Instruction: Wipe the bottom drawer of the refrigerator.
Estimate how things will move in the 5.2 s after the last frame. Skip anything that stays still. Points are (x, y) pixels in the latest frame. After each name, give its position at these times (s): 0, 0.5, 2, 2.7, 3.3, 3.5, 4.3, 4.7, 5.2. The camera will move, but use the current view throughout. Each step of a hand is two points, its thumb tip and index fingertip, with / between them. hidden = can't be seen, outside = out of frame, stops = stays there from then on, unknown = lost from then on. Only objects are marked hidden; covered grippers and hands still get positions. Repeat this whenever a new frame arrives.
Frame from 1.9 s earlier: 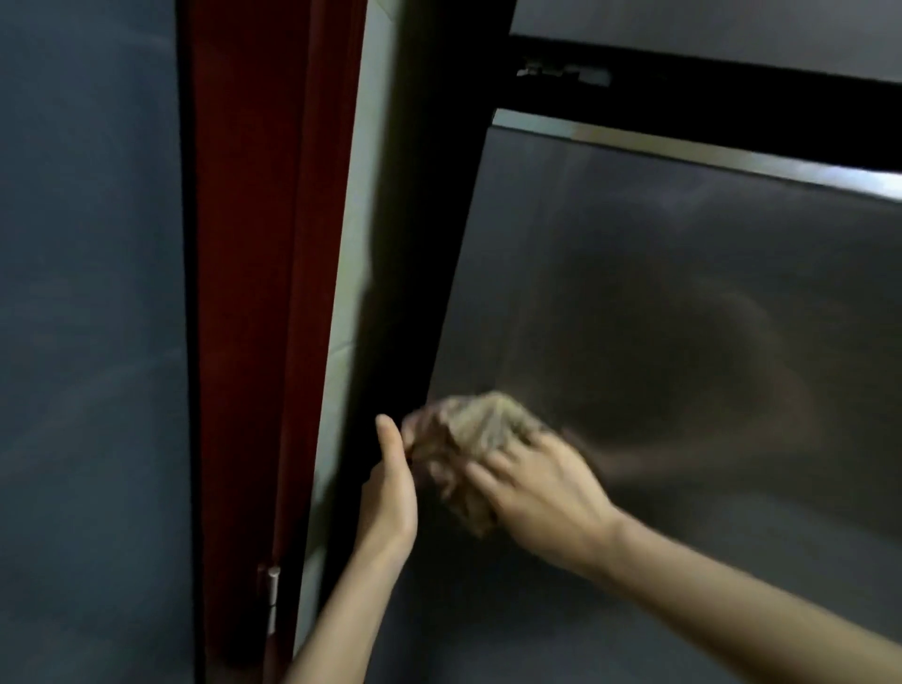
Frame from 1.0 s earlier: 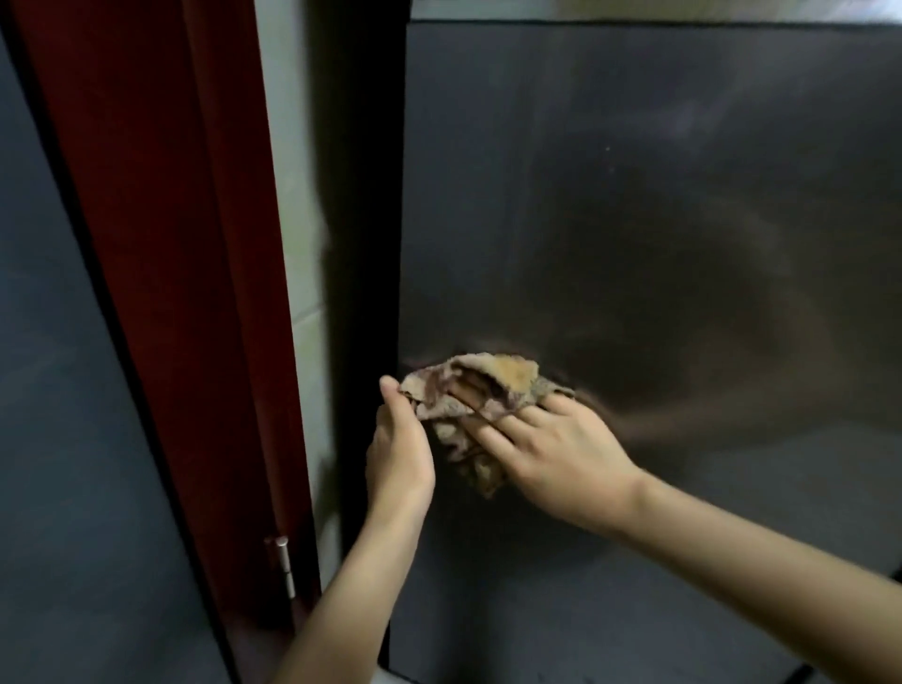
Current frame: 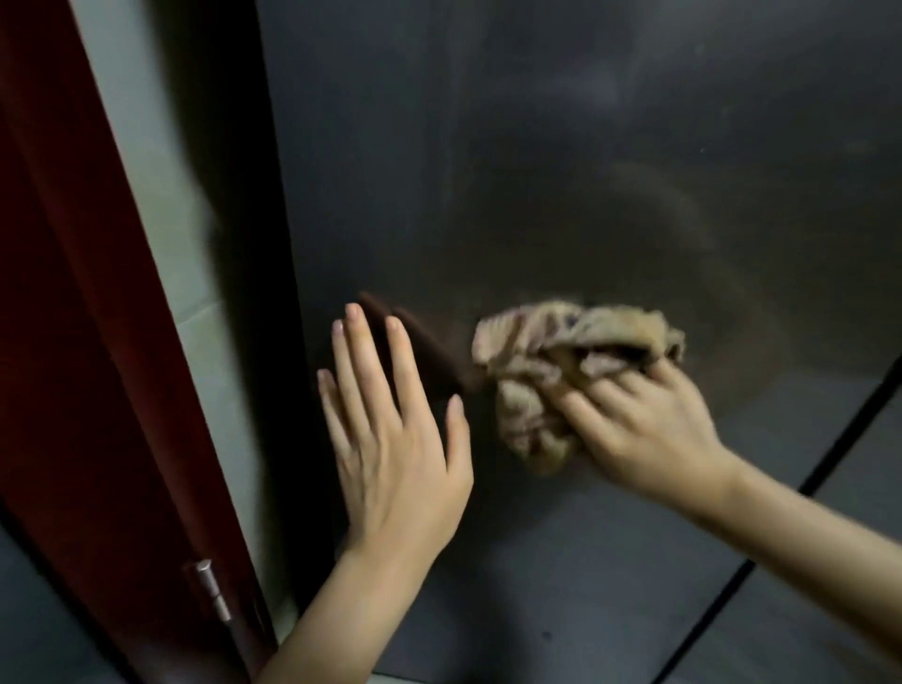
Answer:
beige and pink cleaning rag: (564, 364) (690, 295) (711, 353) (579, 315) (464, 383) (451, 445) (358, 244) (423, 315) (681, 311)
left hand: (448, 406)/(380, 328) (523, 405)/(477, 313) (577, 429)/(557, 336) (486, 450)/(453, 367) (360, 417)/(303, 372) (327, 419)/(316, 377) (271, 396)/(321, 393) (300, 402)/(305, 389) (502, 451)/(440, 360)
right hand: (565, 390)/(549, 349) (657, 345)/(648, 284) (659, 392)/(666, 331) (545, 381)/(531, 323) (468, 432)/(444, 383) (463, 462)/(442, 436) (349, 319)/(324, 247) (429, 355)/(406, 314) (633, 342)/(649, 288)

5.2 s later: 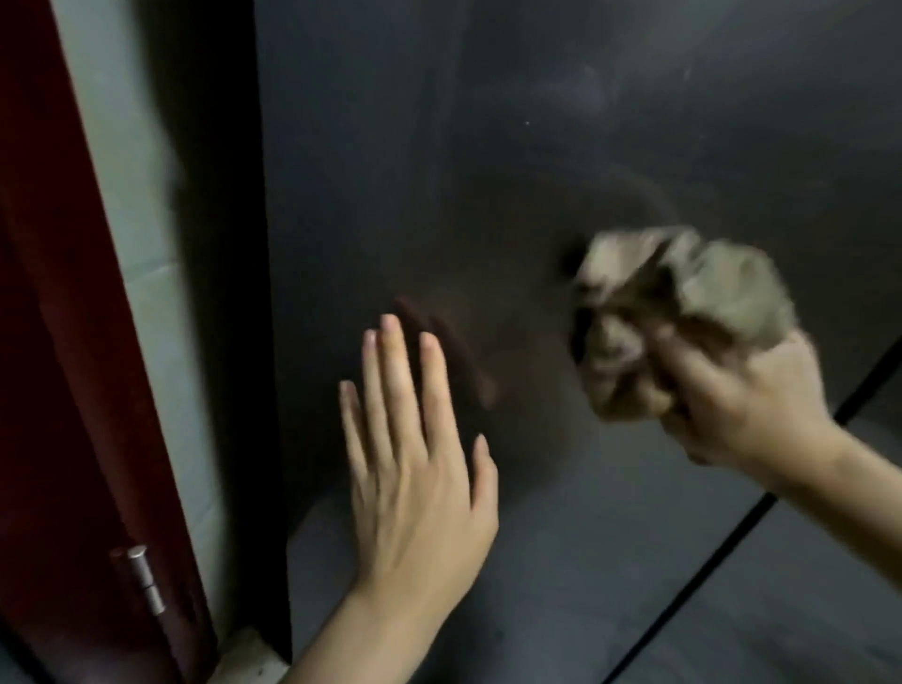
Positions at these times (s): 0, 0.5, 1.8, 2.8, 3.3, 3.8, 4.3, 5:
beige and pink cleaning rag: (669, 310) (793, 355) (589, 473) (451, 401) (378, 360) (312, 405) (306, 474) (483, 457)
left hand: (476, 444)/(418, 343) (554, 464)/(528, 375) (504, 471)/(506, 388) (324, 477)/(267, 424) (298, 491)/(293, 445) (227, 444)/(271, 434) (215, 458)/(268, 444) (263, 475)/(283, 457)
right hand: (620, 338)/(638, 286) (738, 387)/(745, 322) (548, 482)/(548, 439) (447, 456)/(411, 395) (381, 439)/(358, 400) (327, 490)/(318, 456) (331, 537)/(315, 506) (476, 507)/(459, 454)

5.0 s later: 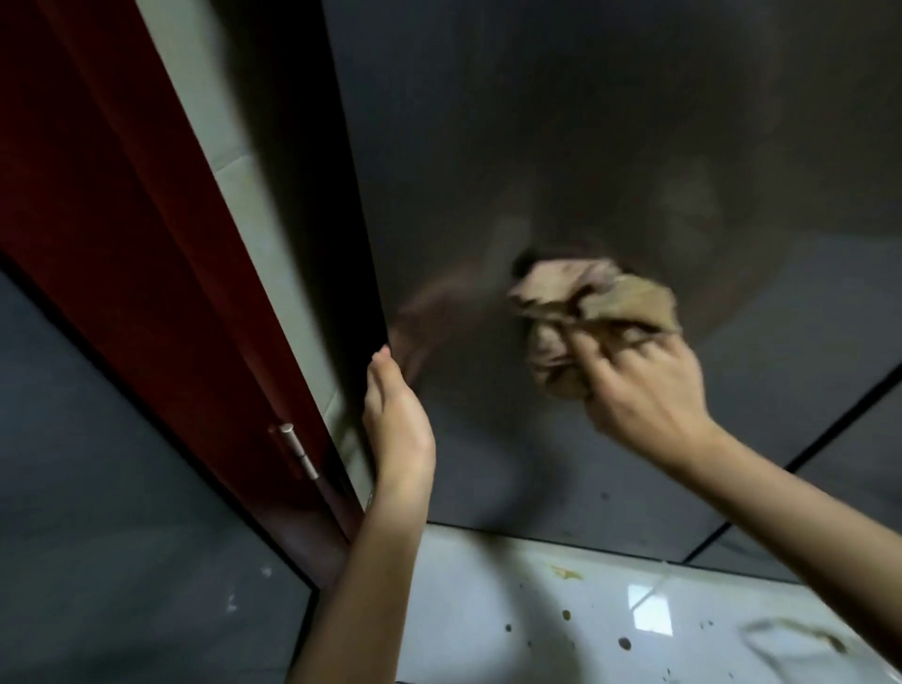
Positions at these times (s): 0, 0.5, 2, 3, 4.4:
beige and pink cleaning rag: (592, 313) (651, 326) (743, 382) (614, 263) (460, 396)
left hand: (376, 355)/(388, 341) (414, 360)/(390, 340) (679, 337)/(672, 325) (440, 378)/(393, 372) (386, 404)/(390, 394)
right hand: (589, 362)/(564, 313) (623, 336)/(625, 319) (748, 399)/(712, 374) (634, 321)/(585, 271) (483, 413)/(472, 401)

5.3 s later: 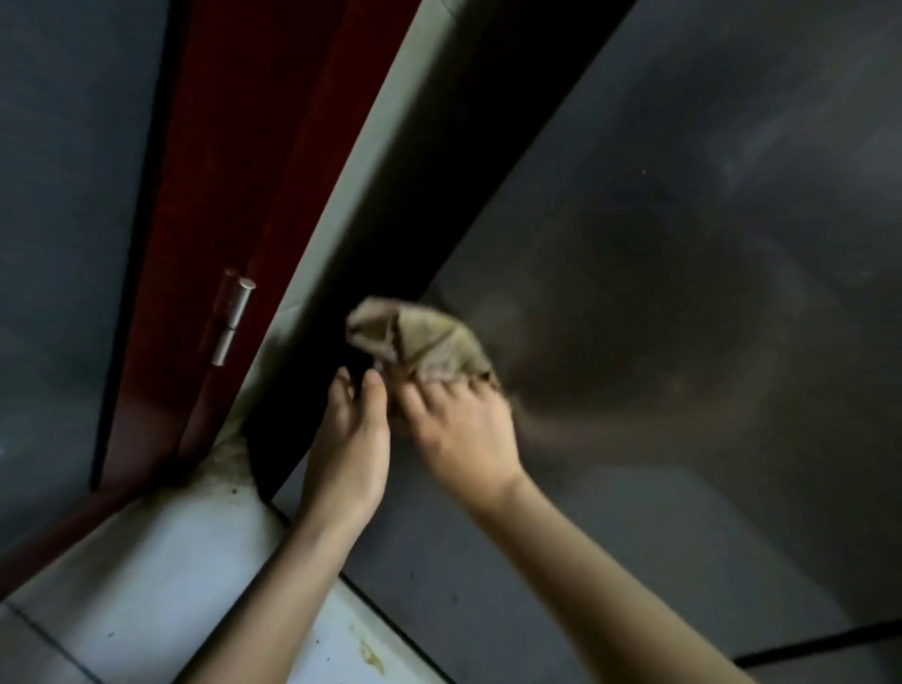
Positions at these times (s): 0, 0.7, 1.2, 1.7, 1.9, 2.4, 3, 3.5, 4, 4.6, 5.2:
beige and pink cleaning rag: (423, 346) (520, 506) (555, 554) (599, 590) (677, 558) (663, 594) (667, 494) (570, 549) (549, 622) (572, 574) (542, 445)
left hand: (371, 368)/(344, 352) (457, 447)/(409, 365) (505, 509)/(472, 419) (549, 540)/(516, 447) (558, 556)/(526, 460) (556, 582)/(528, 479) (538, 555)/(527, 472) (476, 513)/(477, 466) (518, 537)/(523, 512) (509, 522)/(516, 498) (434, 499)/(436, 459)
right hand: (420, 411)/(417, 392) (514, 553)/(502, 538) (558, 592)/(533, 569) (604, 615)/(579, 601) (668, 597)/(639, 553) (657, 623)/(638, 592) (654, 533)/(627, 475) (584, 570)/(575, 566) (563, 659)/(547, 634) (576, 603)/(549, 567) (541, 494)/(528, 453)

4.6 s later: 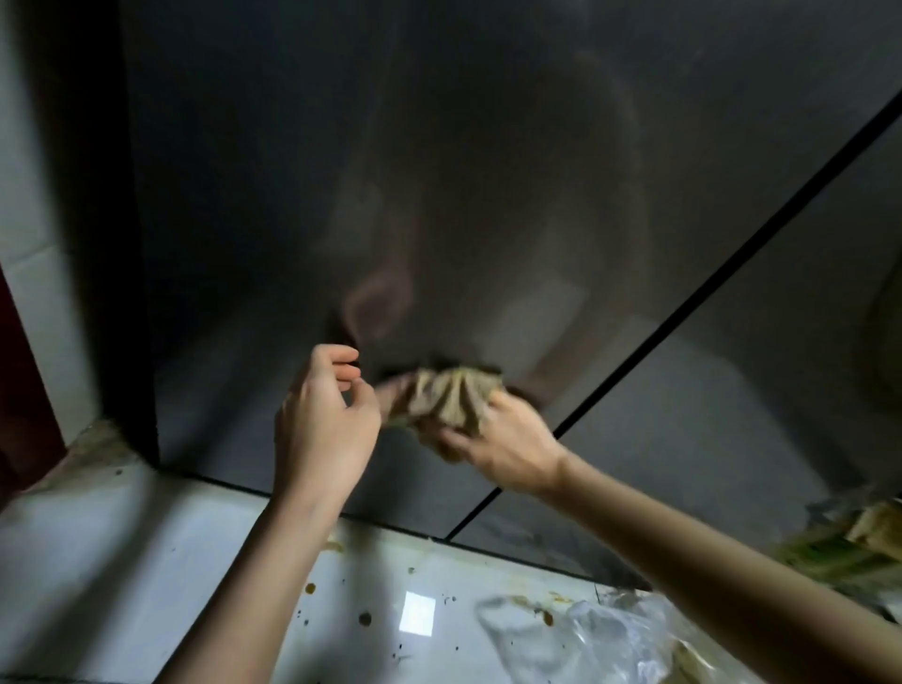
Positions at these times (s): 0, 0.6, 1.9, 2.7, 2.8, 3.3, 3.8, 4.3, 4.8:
beige and pink cleaning rag: (444, 402) (361, 297) (167, 349) (194, 234) (217, 264) (362, 263) (436, 270) (353, 408) (435, 456)
left hand: (356, 378)/(357, 355) (280, 388)/(271, 352) (126, 392)/(70, 347) (116, 397)/(80, 346) (135, 405)/(107, 354) (224, 402)/(179, 360) (313, 431)/(276, 379) (305, 437)/(258, 385) (249, 432)/(198, 378)
right hand: (452, 423)/(424, 405) (371, 341)/(355, 310) (196, 387)/(203, 371) (219, 285)/(216, 262) (226, 328)/(220, 309) (357, 318)/(339, 284) (448, 330)/(431, 283) (383, 438)/(374, 428) (458, 474)/(447, 471)

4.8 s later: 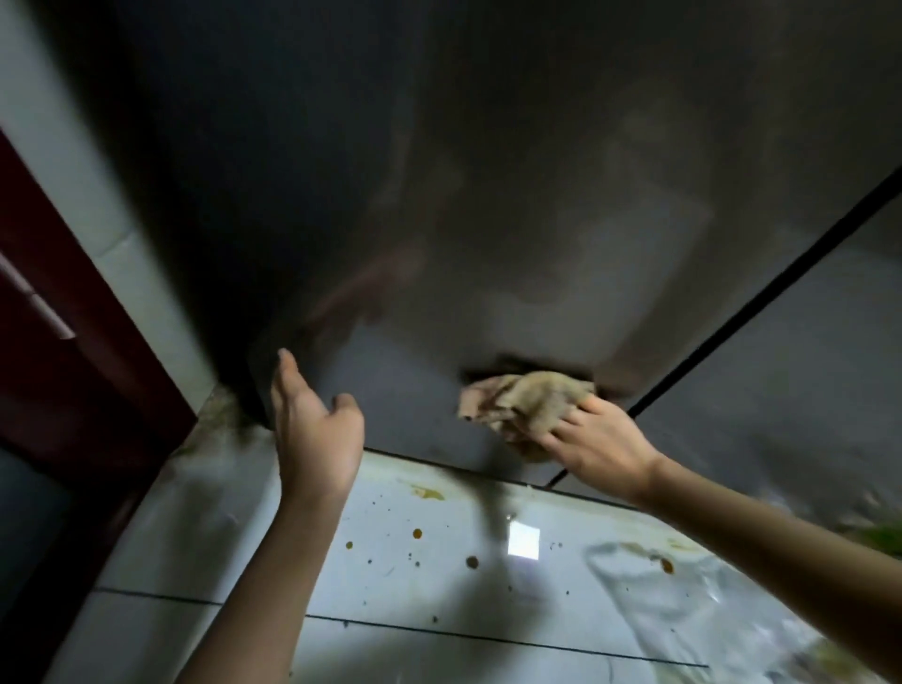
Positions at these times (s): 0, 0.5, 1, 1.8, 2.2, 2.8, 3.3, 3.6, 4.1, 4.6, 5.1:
beige and pink cleaning rag: (524, 406) (309, 372) (278, 356) (421, 395) (550, 428) (480, 417) (439, 384) (389, 439) (334, 421) (280, 419) (313, 438)
left hand: (332, 394)/(276, 346) (261, 392)/(218, 345) (261, 394)/(227, 344) (368, 396)/(370, 385) (378, 411)/(395, 396) (377, 418)/(395, 405) (347, 409)/(364, 395) (302, 407)/(315, 388) (242, 401)/(233, 365) (200, 409)/(185, 371) (222, 417)/(214, 385)
right hand: (552, 425)/(539, 421) (347, 401)/(351, 401) (306, 400)/(304, 387) (446, 413)/(433, 410) (556, 428)/(538, 424) (496, 419)/(487, 428) (460, 389)/(444, 385) (409, 461)/(409, 461) (371, 455)/(357, 433) (324, 464)/(320, 448) (355, 472)/(356, 468)

